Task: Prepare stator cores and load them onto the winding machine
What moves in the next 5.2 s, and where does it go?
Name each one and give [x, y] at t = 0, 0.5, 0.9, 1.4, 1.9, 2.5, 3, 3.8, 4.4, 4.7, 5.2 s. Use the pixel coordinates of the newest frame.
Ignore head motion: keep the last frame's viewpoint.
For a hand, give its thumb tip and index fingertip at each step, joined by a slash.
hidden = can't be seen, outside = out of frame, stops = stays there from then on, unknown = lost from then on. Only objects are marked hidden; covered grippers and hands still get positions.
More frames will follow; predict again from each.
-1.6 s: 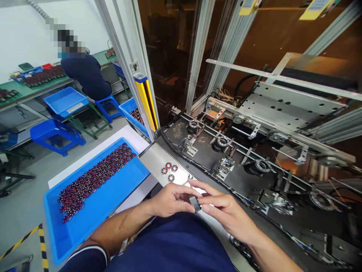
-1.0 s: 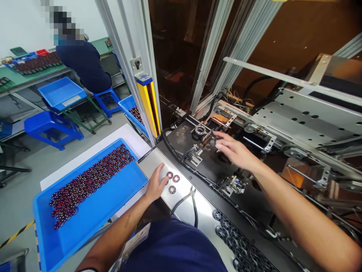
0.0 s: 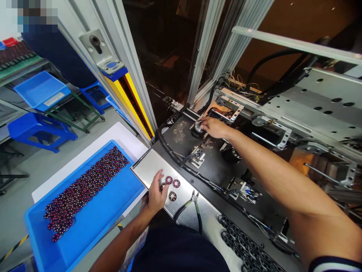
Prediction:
bare grey stator core: hidden hidden hidden hidden [233, 245] [216, 250] [223, 264] [245, 153] [235, 149] [233, 149] [237, 149]
left hand: [166, 184]/[161, 171] [166, 184]/[161, 171] [166, 184]/[162, 171] [165, 191]/[157, 174] [198, 231]/[200, 218] [214, 249]/[211, 231] outside/[219, 241] [211, 233]/[206, 211] [205, 224]/[203, 213] [213, 232]/[213, 219] [213, 229]/[222, 222]
right hand: [197, 129]/[197, 126] [196, 129]/[198, 127] [205, 141]/[198, 130] [248, 230]/[242, 214] [233, 249]/[228, 239] [217, 255]/[214, 246] outside [249, 157]/[243, 161] [231, 152]/[231, 149] [230, 152]/[230, 148] [249, 168]/[234, 153]

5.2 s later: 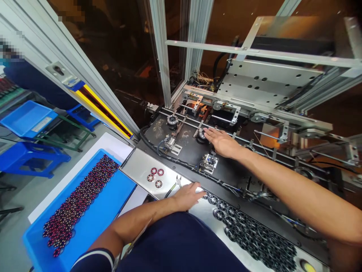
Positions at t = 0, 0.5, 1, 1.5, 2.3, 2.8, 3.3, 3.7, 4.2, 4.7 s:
bare grey stator core: [204, 193] [199, 196] [216, 239] [218, 258] [246, 152] [244, 151] [246, 152] stops
bare grey stator core: [218, 215] [218, 215] [218, 215] [218, 215] [218, 215] [209, 213] [205, 209] [212, 218] [224, 246] [227, 271]
left hand: [197, 204]/[204, 197] [201, 203]/[199, 195] [215, 246]/[208, 219] [212, 258]/[217, 238] [204, 224]/[213, 217] [203, 222]/[206, 214] [207, 218]/[206, 211] [213, 229]/[211, 209] [225, 261]/[214, 225] outside/[227, 256]
right hand: [214, 145]/[201, 137] [216, 199]/[208, 181] [217, 250]/[216, 240] outside [248, 152]/[244, 154] [240, 153]/[239, 150] [252, 155]/[243, 150] [257, 163]/[246, 151] [230, 256]/[235, 252] outside

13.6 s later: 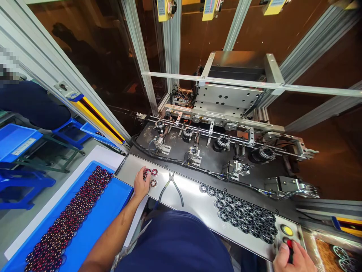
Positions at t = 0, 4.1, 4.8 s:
left hand: [149, 173]/[146, 167] [141, 173]/[138, 167] [134, 157]/[135, 152]
right hand: [282, 245]/[290, 238] [222, 169]/[223, 159] [162, 129]/[164, 127]

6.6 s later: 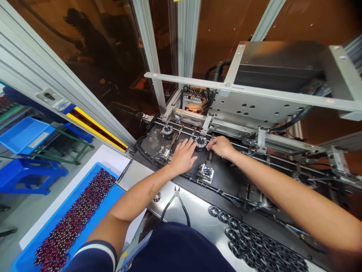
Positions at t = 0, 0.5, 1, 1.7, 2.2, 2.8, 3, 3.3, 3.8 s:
left hand: [195, 158]/[196, 144] [196, 158]/[203, 145] [194, 159]/[204, 145] [235, 174]/[248, 161] [234, 176]/[248, 161] [260, 179]/[265, 166] [286, 191]/[302, 182] [285, 194]/[313, 185] [283, 195]/[314, 186]
right hand: [203, 144]/[206, 144] [203, 136]/[205, 137] [230, 154]/[234, 152] [248, 159]/[249, 157] [247, 148]/[249, 148] [296, 172]/[299, 173] [322, 180]/[326, 179] [311, 178]/[315, 178] [317, 172]/[320, 173]

